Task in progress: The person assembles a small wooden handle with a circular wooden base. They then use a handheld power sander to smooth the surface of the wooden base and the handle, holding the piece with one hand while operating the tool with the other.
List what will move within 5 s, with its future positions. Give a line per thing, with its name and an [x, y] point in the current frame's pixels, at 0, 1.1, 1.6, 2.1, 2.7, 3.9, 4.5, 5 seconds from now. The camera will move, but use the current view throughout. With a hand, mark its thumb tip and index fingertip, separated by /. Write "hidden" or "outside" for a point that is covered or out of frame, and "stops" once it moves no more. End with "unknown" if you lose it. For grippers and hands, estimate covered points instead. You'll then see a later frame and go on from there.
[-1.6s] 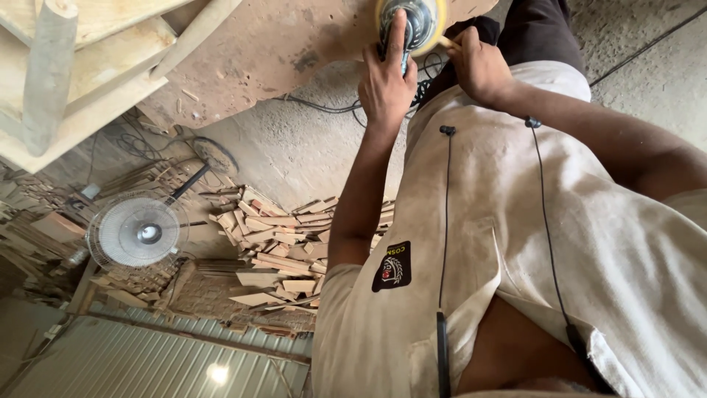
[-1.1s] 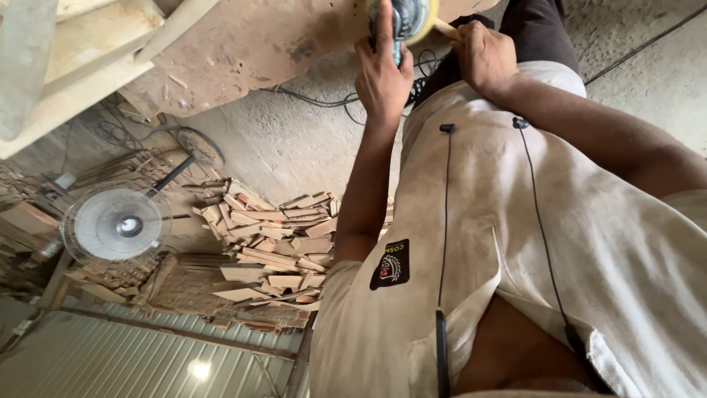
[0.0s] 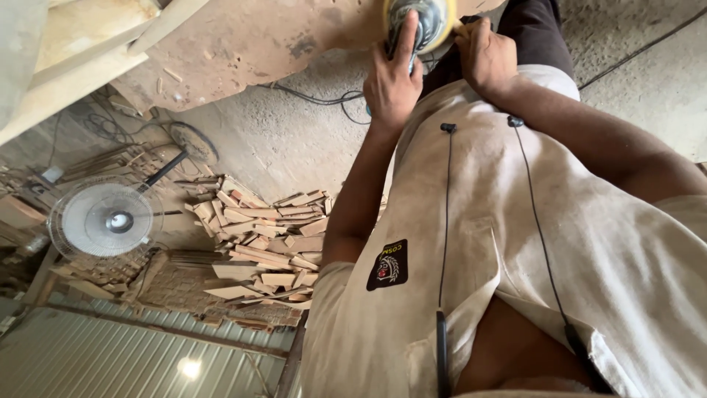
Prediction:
handheld power sander with yellow pad: [420, 21] [422, 15] [429, 17] [421, 14] [428, 18] [372, 52] [356, 65] [379, 47]
thin wooden handle stick: [458, 29] [458, 29] [457, 37] [456, 36] [456, 40] [498, 16] [435, 51] [456, 20]
left hand: [415, 56]/[407, 17] [415, 47]/[412, 7] [419, 53]/[423, 8] [412, 43]/[406, 3] [420, 50]/[421, 8] [379, 82]/[330, 58] [369, 92]/[316, 80] [388, 70]/[337, 55]
right hand: [457, 38]/[470, 29] [468, 31]/[472, 50] [457, 42]/[468, 44] [463, 53]/[476, 46] [454, 47]/[463, 52] [486, 29]/[486, 19] [455, 62]/[444, 68] [472, 30]/[465, 38]

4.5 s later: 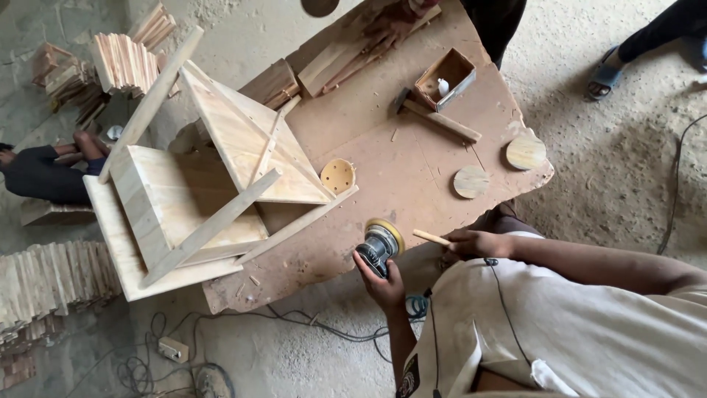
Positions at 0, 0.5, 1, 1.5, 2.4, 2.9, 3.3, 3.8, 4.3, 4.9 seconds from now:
handheld power sander with yellow pad: [380, 244] [394, 233] [409, 218] [417, 216] [413, 234] [416, 227] [428, 229] [430, 215] stops
thin wooden handle stick: [434, 239] [448, 224] [452, 231] [446, 231] [442, 237] [435, 235] [443, 239] [451, 231] [455, 229] [453, 221]
left hand: [389, 262]/[353, 253] [401, 247]/[367, 238] [413, 236]/[385, 218] [421, 238]/[402, 211] [416, 250]/[396, 223] [419, 245]/[400, 217] [428, 246]/[415, 217] [432, 241]/[422, 210] [429, 237]/[421, 208] [423, 240]/[414, 213]
right hand: [449, 244]/[444, 250] [461, 229]/[457, 234] [461, 225]/[453, 239] [453, 231]/[452, 241] [448, 238]/[452, 248] [439, 234]/[441, 247] [441, 237]/[446, 247] [455, 241]/[452, 246] [459, 237]/[462, 241] [458, 229]/[461, 237]

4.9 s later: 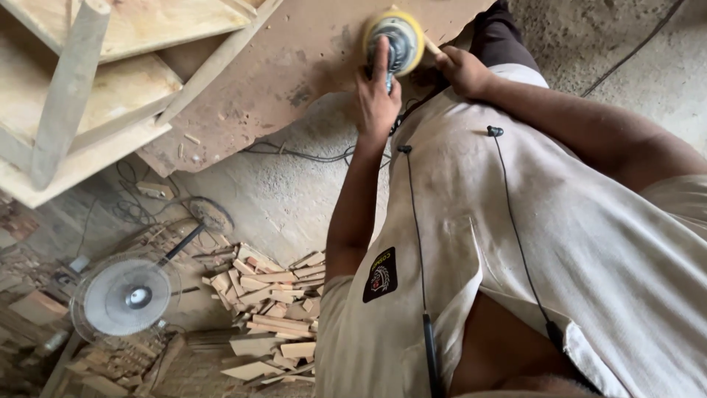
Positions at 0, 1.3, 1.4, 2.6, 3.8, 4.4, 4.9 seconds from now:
handheld power sander with yellow pad: [393, 44] [398, 47] [397, 44] [373, 32] [375, 41] [373, 48] [366, 20]
thin wooden handle stick: [430, 45] [434, 50] [434, 49] [385, 98] [379, 86] [375, 89] [401, 101]
left hand: [392, 79]/[376, 41] [402, 81]/[386, 45] [401, 81]/[383, 44] [379, 67]/[348, 31] [387, 69]/[336, 44] [389, 77]/[342, 49] [377, 55]/[336, 23]
right hand: [436, 56]/[439, 66] [426, 57]/[432, 65] [427, 57]/[434, 66] [421, 92]/[425, 78] [418, 90]/[425, 75] [419, 90]/[420, 74] [434, 108]/[430, 86]

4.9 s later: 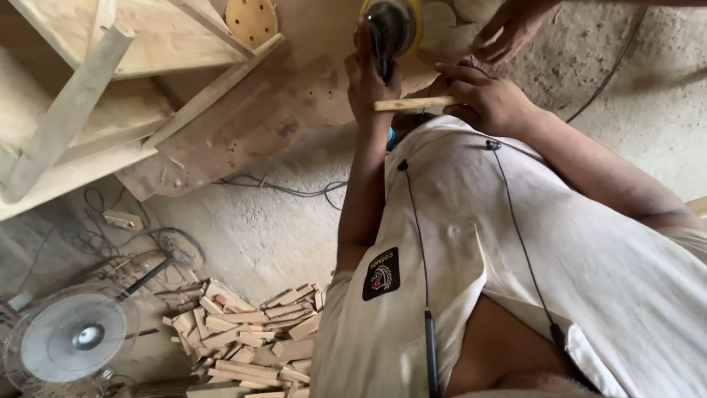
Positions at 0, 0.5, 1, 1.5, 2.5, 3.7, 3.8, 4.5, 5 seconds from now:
handheld power sander with yellow pad: [388, 28] [390, 19] [352, 22] [346, 35] [349, 35] [361, 49] [360, 46] [365, 48] [349, 60]
thin wooden handle stick: [416, 104] [415, 112] [408, 131] [355, 86] [379, 114] [381, 118] [384, 112] [387, 108] [393, 96]
left hand: [394, 63]/[360, 26] [393, 58]/[364, 21] [365, 58]/[324, 33] [360, 67]/[317, 41] [361, 68]/[321, 41] [371, 75]/[335, 47] [368, 80]/[332, 49] [370, 82]/[333, 50] [358, 89]/[315, 60]
right hand: [448, 113]/[446, 92] [445, 120]/[448, 106] [443, 124]/[441, 103] [392, 90]/[400, 77] [416, 125]/[411, 105] [425, 124]/[412, 111] [426, 126]/[419, 110] [422, 118]/[432, 114] [426, 105]/[434, 107]

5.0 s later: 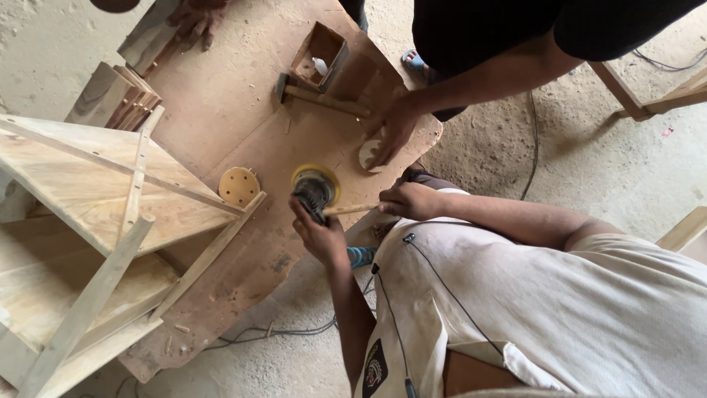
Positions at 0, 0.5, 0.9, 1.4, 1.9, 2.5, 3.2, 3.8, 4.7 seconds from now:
handheld power sander with yellow pad: [314, 191] [305, 213] [315, 207] [349, 192] [343, 183] [355, 183] [356, 181] [358, 182] [361, 182]
thin wooden handle stick: [353, 209] [366, 182] [365, 173] [384, 185] [381, 176] [388, 182] [387, 182] [388, 183] [390, 189]
left hand: [326, 209]/[287, 198] [320, 227]/[277, 227] [329, 228]/[291, 222] [354, 212]/[334, 188] [355, 204]/[333, 179] [364, 207]/[349, 177] [364, 205]/[352, 174] [362, 206]/[351, 178] [370, 206]/[355, 176]
right hand: [381, 210]/[389, 209] [397, 210]/[391, 206] [386, 179]/[393, 193] [390, 183]/[399, 193] [394, 180]/[401, 193] [392, 186]/[399, 195] [392, 182]/[401, 196] [395, 183]/[405, 196] [394, 193]/[397, 195]

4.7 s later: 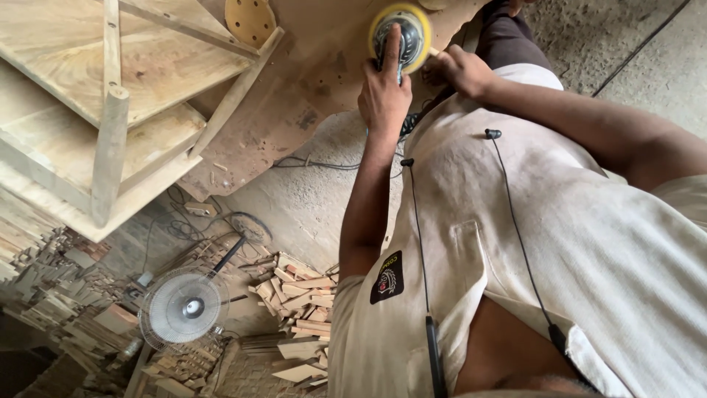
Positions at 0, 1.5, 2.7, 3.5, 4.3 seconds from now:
handheld power sander with yellow pad: [399, 40] [398, 47] stops
left hand: [404, 76]/[392, 31] [400, 83]/[386, 42] [401, 82]/[387, 44] stops
right hand: [439, 58]/[441, 62] [448, 50]/[451, 71] [445, 64]/[446, 85] stops

